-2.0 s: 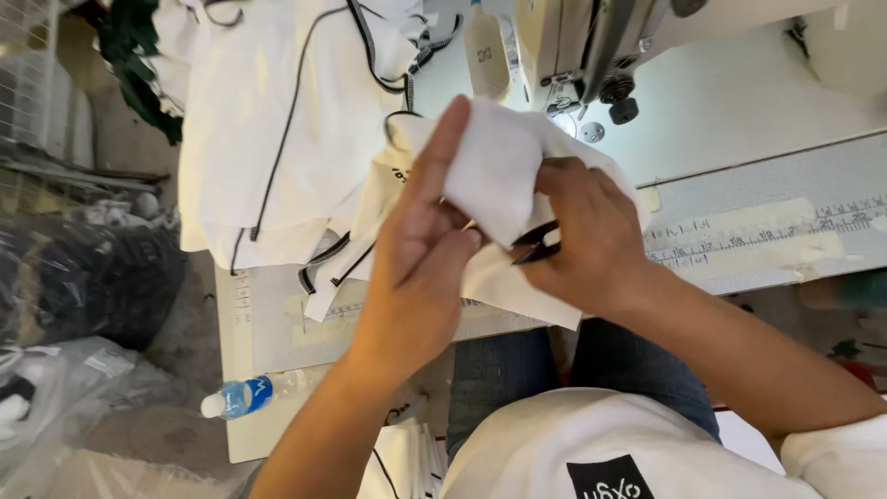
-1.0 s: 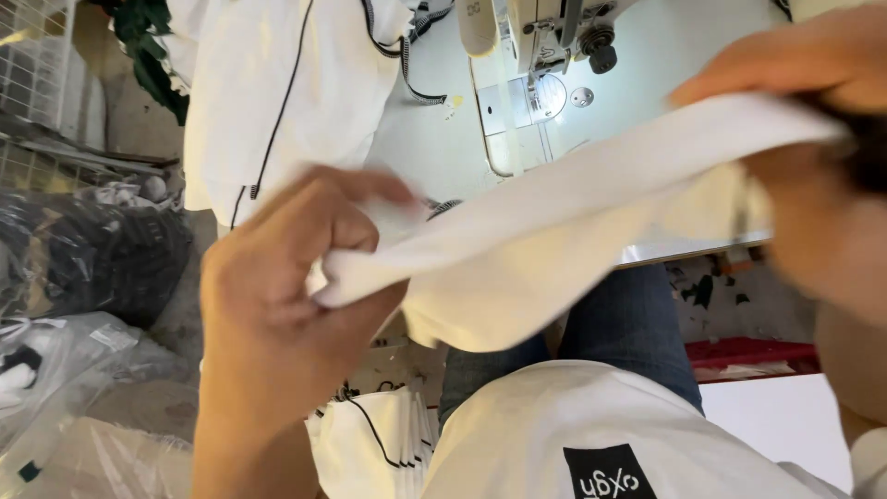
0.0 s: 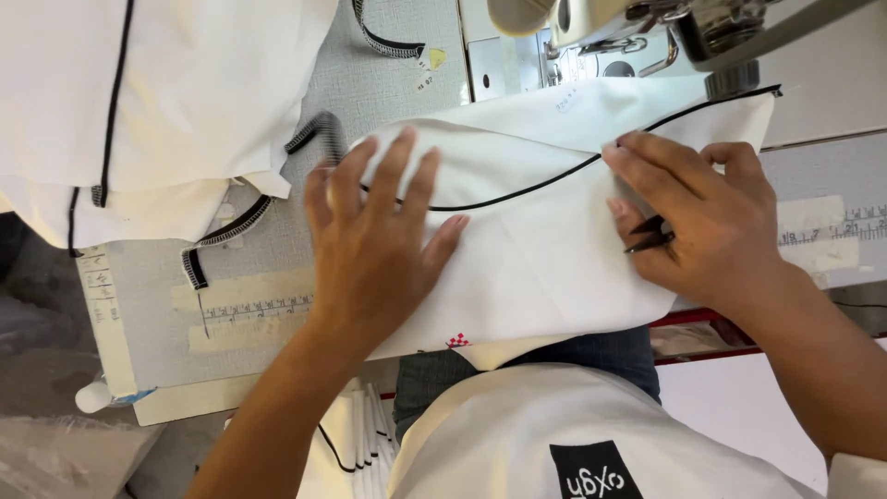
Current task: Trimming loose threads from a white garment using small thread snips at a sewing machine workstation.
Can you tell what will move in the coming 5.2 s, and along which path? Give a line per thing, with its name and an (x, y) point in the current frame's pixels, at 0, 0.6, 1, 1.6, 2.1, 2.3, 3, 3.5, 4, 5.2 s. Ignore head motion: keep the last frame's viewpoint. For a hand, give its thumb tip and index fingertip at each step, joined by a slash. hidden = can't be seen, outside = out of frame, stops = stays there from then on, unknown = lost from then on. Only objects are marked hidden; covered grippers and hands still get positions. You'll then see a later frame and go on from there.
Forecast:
white garment with black piping: (541, 229) (536, 244) (513, 232) (505, 239) (507, 238) (506, 233) (524, 246) (521, 233) (522, 238) (525, 240)
black thread snips: (650, 234) (639, 254) (554, 225) (579, 168) (575, 163) (610, 208) (596, 212) (623, 206) (584, 229) (576, 167)
left hand: (462, 215)/(431, 152) (555, 133)/(531, 143) (493, 94)/(521, 69) (503, 140)/(518, 79) (501, 148)/(513, 77) (510, 145)/(512, 64) (535, 158)/(529, 71) (508, 167)/(514, 59) (520, 168)/(510, 52) (517, 154)/(514, 71)
right hand: (629, 190)/(612, 155) (608, 220)/(590, 176) (557, 210)/(506, 150) (528, 196)/(562, 121) (551, 173)/(571, 151) (542, 198)/(557, 172) (569, 167)/(564, 178) (563, 178)/(557, 183) (554, 179)/(551, 180) (560, 161)/(590, 164)

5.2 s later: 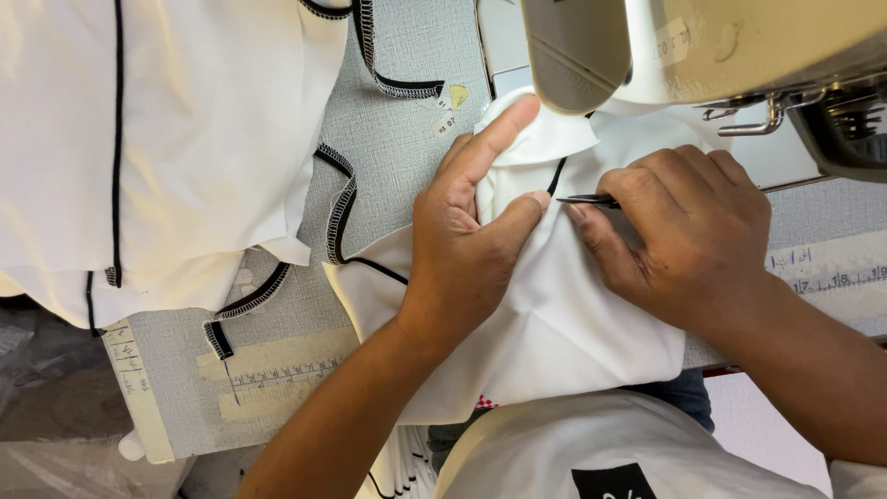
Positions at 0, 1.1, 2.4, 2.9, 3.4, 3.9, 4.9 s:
white garment with black piping: (543, 284) (541, 285) (535, 286) (528, 303) (529, 318) (518, 291) (501, 292)
black thread snips: (599, 201) (591, 200) (595, 212) (611, 206) (732, 259) (649, 312) (638, 103)
left hand: (536, 197)/(532, 101) (535, 193)/(531, 101) (508, 214)/(518, 94) (503, 244)/(584, 230) (522, 270)/(563, 264) (472, 243)/(459, 240) (498, 254)/(474, 208)
right hand: (581, 196)/(613, 195) (580, 194)/(603, 202) (587, 214)/(593, 215) (571, 224)/(539, 189) (656, 240)/(642, 222) (608, 308)/(594, 271) (594, 109)/(615, 65)

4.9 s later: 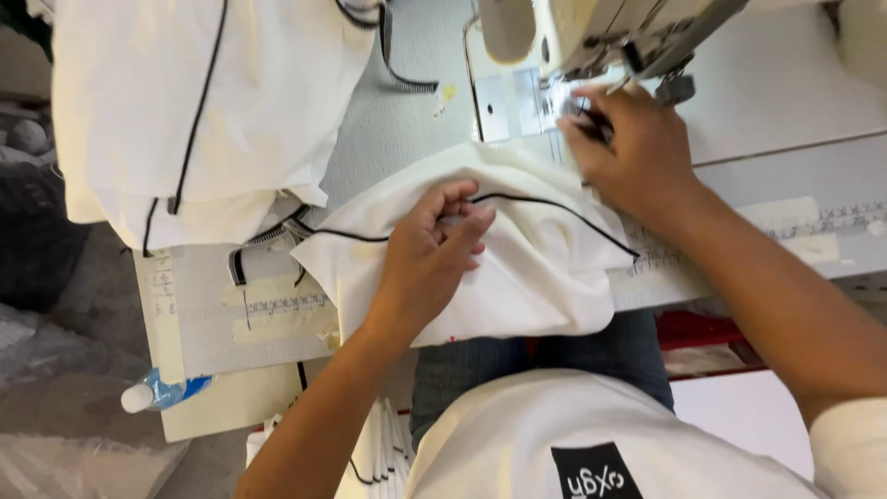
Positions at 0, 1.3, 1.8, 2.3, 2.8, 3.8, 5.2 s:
white garment with black piping: (492, 249) (486, 227) (480, 236) (480, 236) (512, 243) (525, 259) (527, 259)
black thread snips: (593, 123) (595, 149) (579, 162) hidden hidden (571, 169) (549, 306)
left hand: (488, 210)/(472, 190) (486, 216)/(495, 199) (505, 140)/(544, 105) (469, 127)/(505, 85) (465, 171)/(464, 188) (518, 194)/(522, 177) (525, 194)/(531, 176)
right hand: (561, 127)/(575, 98) (607, 145)/(604, 133) (609, 154)/(580, 133) (695, 29)/(694, 62) (575, 198)/(572, 198) (539, 210)/(538, 213) (579, 236)/(537, 205)

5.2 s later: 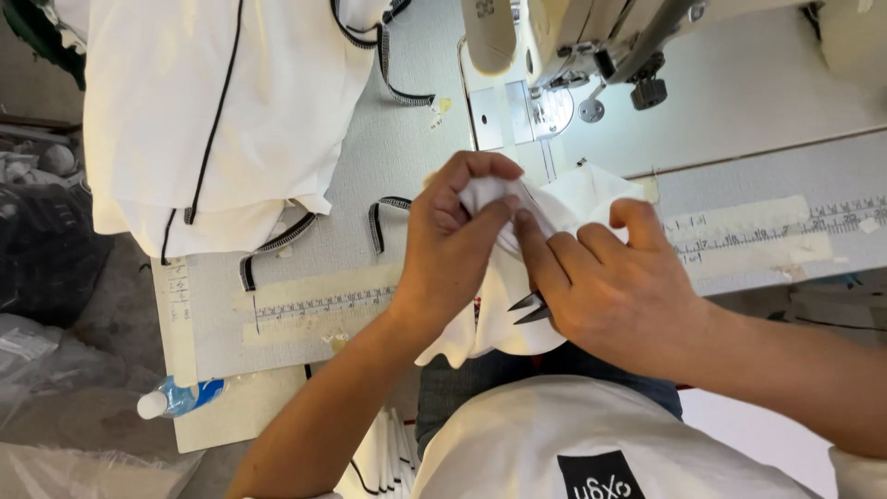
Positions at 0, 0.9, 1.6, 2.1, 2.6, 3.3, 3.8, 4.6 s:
white garment with black piping: (516, 263) (502, 243) (499, 239) (501, 245) stops
black thread snips: (536, 308) (542, 165) (538, 171) (539, 175) (540, 174) (539, 176) (545, 174) (547, 172)
left hand: (512, 201)/(515, 185) (489, 169)/(508, 128) (486, 169)/(504, 127) (487, 172)/(502, 122) (489, 175)/(502, 121) (491, 174)/(504, 121) (488, 177)/(506, 122) (496, 174)/(509, 122)
right hand: (563, 241)/(523, 212) (530, 167)/(539, 151) (523, 168)/(543, 155) (528, 167)/(547, 164) (529, 167)/(551, 163) (530, 166)/(553, 167) (531, 172)/(546, 166) (534, 175)/(545, 167)

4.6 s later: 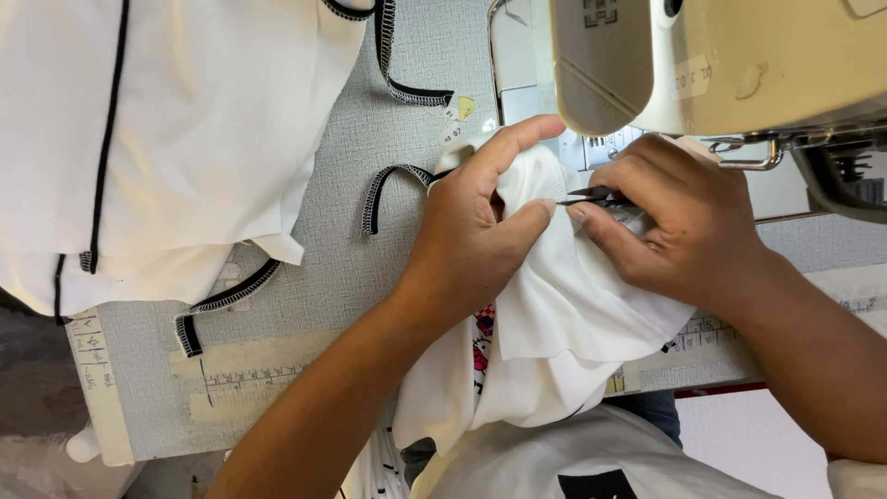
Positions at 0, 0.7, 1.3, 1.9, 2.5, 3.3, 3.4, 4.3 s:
white garment with black piping: (536, 298) (541, 293) (547, 288) (545, 301) (583, 314) (614, 391) (615, 404) (576, 414)
black thread snips: (596, 195) (612, 204) (684, 190) (639, 232) (857, 198) outside stops
left hand: (537, 209)/(560, 130) (556, 193)/(576, 150) (577, 187)/(561, 134) (593, 225)/(594, 153) (562, 209)/(581, 134) (625, 328)/(665, 239) (627, 328)/(661, 237) (582, 349)/(622, 244)
right hand: (581, 199)/(596, 189) (585, 206)/(604, 202) (628, 195)/(628, 165) (623, 199)/(617, 179) (819, 195)/(828, 154) (737, 344)/(732, 353) (760, 378)/(744, 369) (597, 440)/(657, 367)

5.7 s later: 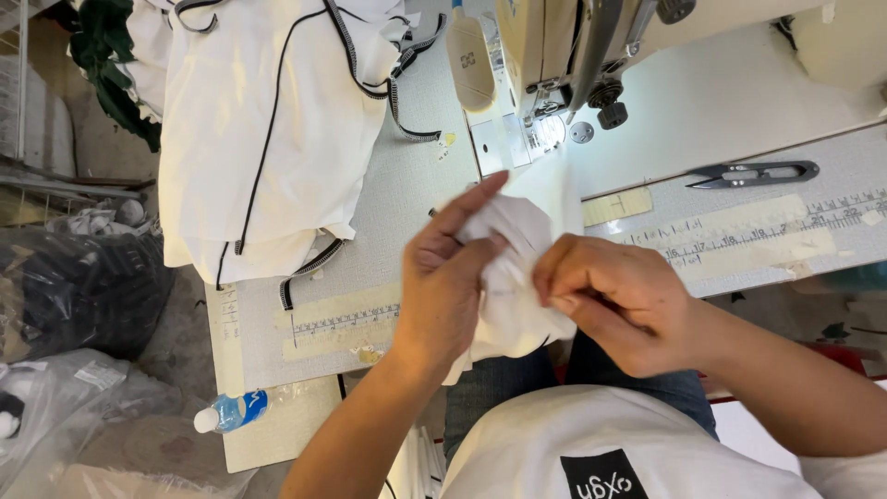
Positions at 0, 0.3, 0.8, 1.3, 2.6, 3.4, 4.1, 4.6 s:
white garment with black piping: (513, 263) (457, 244) (481, 265) (506, 249) (501, 261) (494, 248) (504, 246) (515, 252)
left hand: (503, 244)/(501, 180) (464, 212)/(471, 155) (461, 303)/(464, 174) (481, 166)/(505, 158) (495, 188)/(498, 153) (493, 188)/(484, 149) (500, 184)/(504, 166) (517, 195)/(524, 171)
right hand: (562, 290)/(565, 308) (685, 254)/(664, 264) (509, 185)/(504, 200) (616, 189)/(651, 236) (547, 200)/(547, 211) (539, 202)/(528, 189) (539, 194)/(534, 188) (549, 184)/(547, 193)

